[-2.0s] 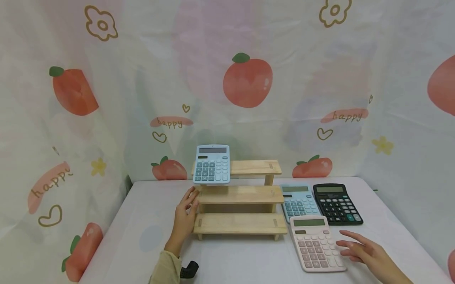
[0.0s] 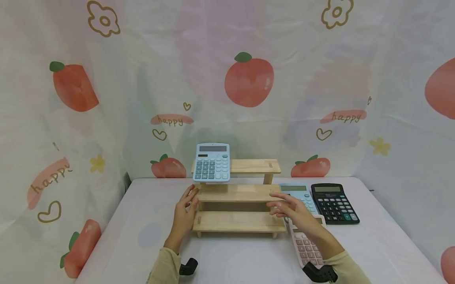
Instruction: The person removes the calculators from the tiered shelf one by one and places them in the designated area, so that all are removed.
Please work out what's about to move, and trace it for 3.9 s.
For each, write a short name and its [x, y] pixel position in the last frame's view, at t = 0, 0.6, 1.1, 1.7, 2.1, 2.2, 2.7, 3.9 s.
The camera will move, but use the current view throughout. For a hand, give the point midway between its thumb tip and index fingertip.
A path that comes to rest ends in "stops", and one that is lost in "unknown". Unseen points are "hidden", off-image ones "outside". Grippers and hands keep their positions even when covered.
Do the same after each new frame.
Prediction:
light blue calculator: [212, 163] [212, 163] [212, 163] [212, 163] [213, 163] [212, 163] [212, 163] [221, 168]
right hand: [280, 197] [261, 189] [246, 182] [240, 172] [236, 168] [235, 168] [234, 168] [246, 174]

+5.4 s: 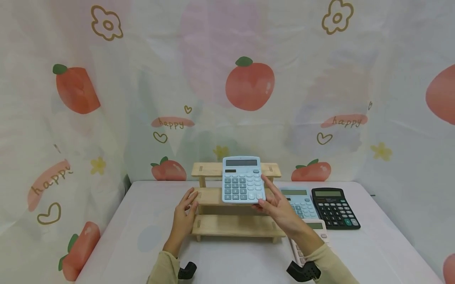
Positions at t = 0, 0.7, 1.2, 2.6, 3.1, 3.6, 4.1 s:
light blue calculator: [242, 180] [253, 189] [259, 193] [283, 208] [294, 212] [307, 214] [320, 217]
right hand: [267, 186] [279, 195] [285, 200] [311, 215] [323, 218] [337, 219] [351, 224]

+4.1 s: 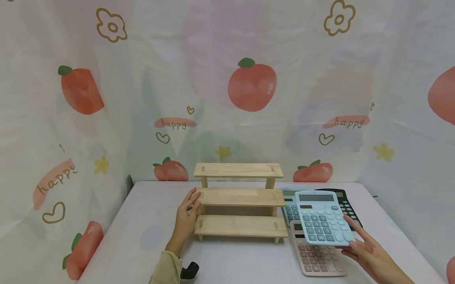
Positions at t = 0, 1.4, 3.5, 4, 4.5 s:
light blue calculator: [322, 218] [352, 232] [358, 247] stops
right hand: [353, 224] [382, 239] [389, 252] unknown

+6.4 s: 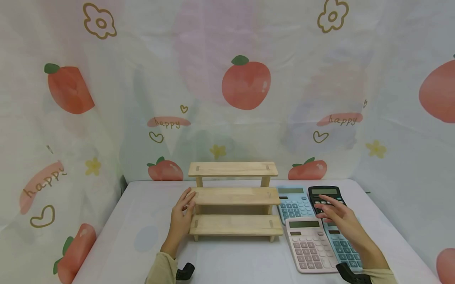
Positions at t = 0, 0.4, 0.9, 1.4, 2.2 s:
right hand: [328, 199] [315, 194] [303, 191] [294, 188] [287, 189]

